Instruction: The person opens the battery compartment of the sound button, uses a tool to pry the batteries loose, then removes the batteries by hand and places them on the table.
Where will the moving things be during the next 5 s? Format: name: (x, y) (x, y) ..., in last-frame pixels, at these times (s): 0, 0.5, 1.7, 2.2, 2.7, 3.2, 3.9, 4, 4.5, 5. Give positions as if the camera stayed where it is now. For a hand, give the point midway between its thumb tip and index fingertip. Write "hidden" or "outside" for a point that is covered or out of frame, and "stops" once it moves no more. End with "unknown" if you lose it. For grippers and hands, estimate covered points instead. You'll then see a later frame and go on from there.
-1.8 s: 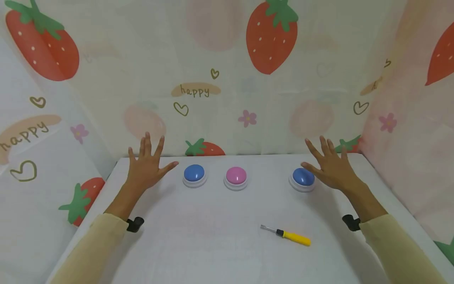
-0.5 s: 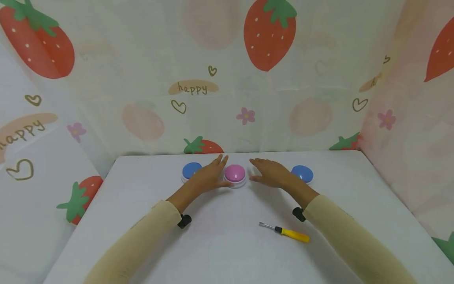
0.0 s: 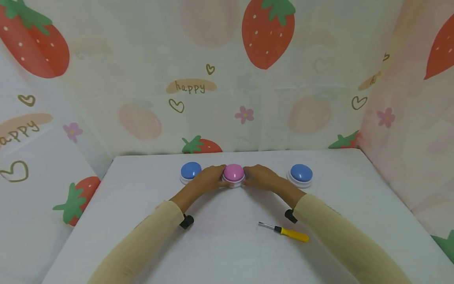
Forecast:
pink sound button with white base: (233, 175) (234, 176) (235, 192) (232, 206) (232, 210) (229, 218) (230, 215) (230, 214) (230, 212) (230, 217)
left hand: (228, 175) (228, 175) (228, 187) (224, 201) (225, 204) (224, 206) (229, 203) (228, 206) (229, 207) (229, 212)
right hand: (238, 175) (238, 174) (239, 191) (237, 204) (238, 207) (236, 210) (238, 217) (239, 217) (236, 220) (237, 213)

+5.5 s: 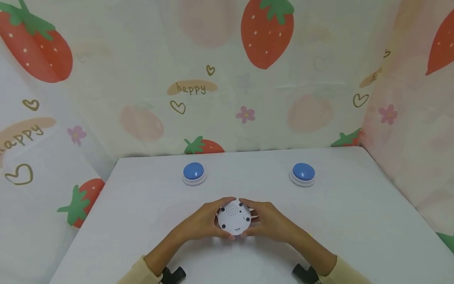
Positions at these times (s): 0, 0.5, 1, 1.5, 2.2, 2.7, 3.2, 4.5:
right hand: (237, 211) (239, 212) (239, 212) (239, 213) (257, 201) (247, 213) (237, 216) (235, 222)

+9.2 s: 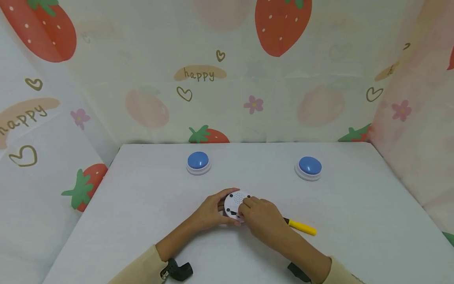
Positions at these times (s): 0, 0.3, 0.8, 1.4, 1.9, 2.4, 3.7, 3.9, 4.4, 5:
white battery cover: (236, 210) (236, 209) (262, 205) (290, 201) (309, 203) (321, 199) (328, 200) stops
yellow-handled screwdriver: (292, 223) (292, 223) (292, 223) (292, 223) (292, 223) (292, 223) (286, 222) (285, 222) (273, 203) (254, 197)
right hand: (239, 211) (240, 210) (250, 206) (288, 203) (309, 206) (320, 199) (286, 222) (284, 223) (278, 206) (266, 200)

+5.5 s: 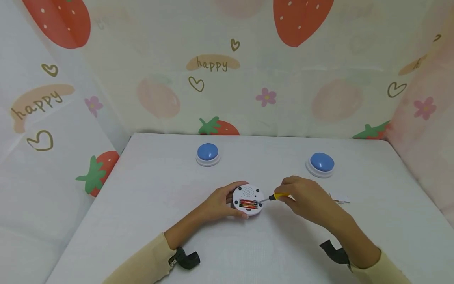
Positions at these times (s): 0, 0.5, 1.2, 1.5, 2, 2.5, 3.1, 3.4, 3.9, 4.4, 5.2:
yellow-handled screwdriver: (278, 196) (279, 195) (280, 194) (281, 195) (281, 195) (281, 195) (279, 197) (277, 200) (275, 201) (270, 203) (271, 203)

